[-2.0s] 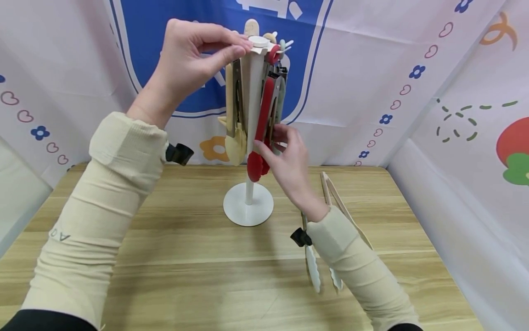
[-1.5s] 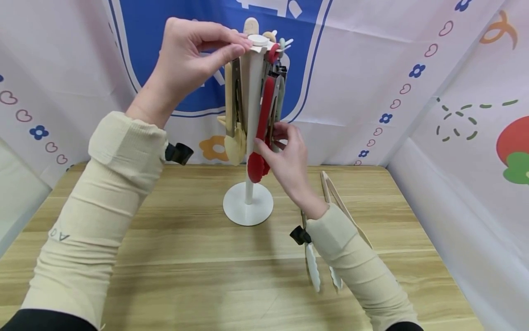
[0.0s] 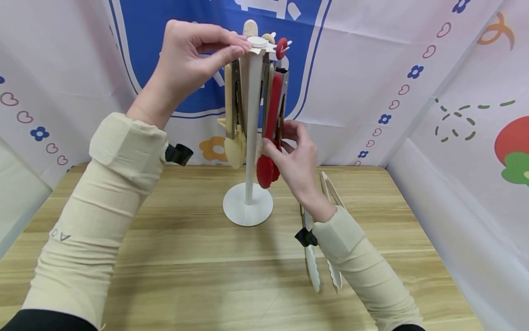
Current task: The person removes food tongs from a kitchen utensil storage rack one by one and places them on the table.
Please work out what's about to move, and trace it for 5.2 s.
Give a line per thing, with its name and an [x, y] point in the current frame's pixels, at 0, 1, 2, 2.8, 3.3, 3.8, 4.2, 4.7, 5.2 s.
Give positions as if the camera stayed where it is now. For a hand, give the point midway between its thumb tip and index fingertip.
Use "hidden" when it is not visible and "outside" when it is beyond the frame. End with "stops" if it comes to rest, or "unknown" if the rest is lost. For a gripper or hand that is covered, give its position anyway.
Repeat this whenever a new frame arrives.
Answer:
red silicone-tipped tongs: hidden [292, 122] [322, 137] [342, 143] [355, 152] [364, 164] [370, 175] [372, 185] [373, 195]

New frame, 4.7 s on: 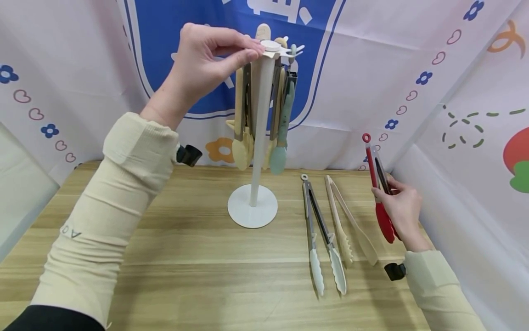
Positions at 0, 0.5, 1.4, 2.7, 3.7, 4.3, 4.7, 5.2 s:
red silicone-tipped tongs: [379, 189] [379, 199] [373, 213] [366, 215] stops
right hand: [370, 182] [371, 193] [365, 207] [360, 213] [359, 214] [355, 187] [337, 174] [320, 159]

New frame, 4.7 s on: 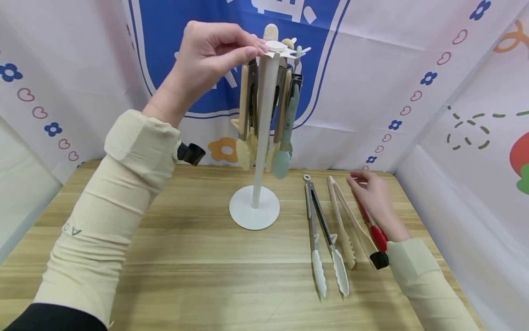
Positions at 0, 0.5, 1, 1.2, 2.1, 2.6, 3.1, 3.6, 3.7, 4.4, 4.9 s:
mint green silicone-tipped tongs: [290, 115] [290, 115] [290, 115] [290, 115] [290, 115] [290, 115] [289, 116] [289, 117] [290, 116] [296, 112] [305, 118]
right hand: [341, 175] [323, 160] [313, 152] [310, 148] [292, 131] [283, 128] [277, 128] [279, 128] [279, 127] [283, 123] [292, 127]

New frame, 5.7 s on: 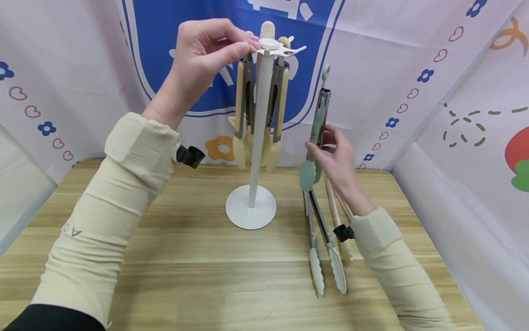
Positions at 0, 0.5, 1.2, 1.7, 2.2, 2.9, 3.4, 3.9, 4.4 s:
mint green silicone-tipped tongs: [317, 131] [333, 135] [351, 145] [364, 152] [381, 162] [398, 173] [409, 181] [410, 189] [406, 196]
right hand: [305, 135] [321, 139] [342, 146] [354, 152] [371, 161] [389, 168] [400, 173] [401, 180] [394, 189]

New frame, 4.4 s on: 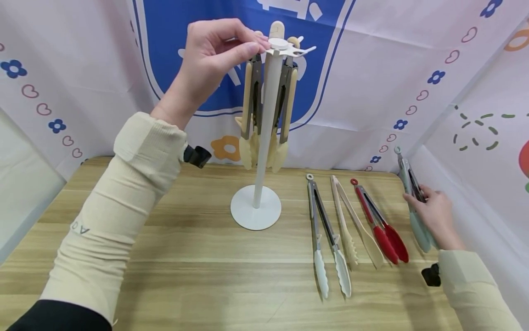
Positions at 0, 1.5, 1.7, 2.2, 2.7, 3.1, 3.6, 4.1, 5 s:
mint green silicone-tipped tongs: [414, 200] [397, 211] [395, 213] stops
right hand: [402, 192] [388, 206] [386, 209] [385, 211] [391, 204] [384, 186] [371, 171] [357, 157] [351, 124]

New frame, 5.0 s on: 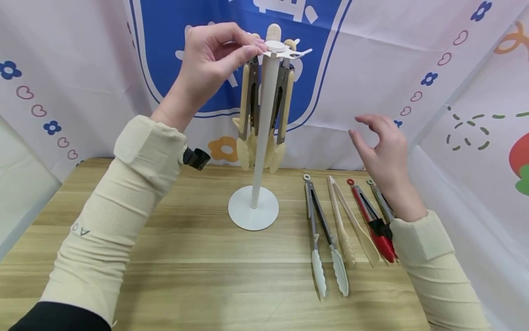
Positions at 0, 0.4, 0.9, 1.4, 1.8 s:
right hand: [346, 125] [340, 107] [332, 82] [317, 58] [305, 51]

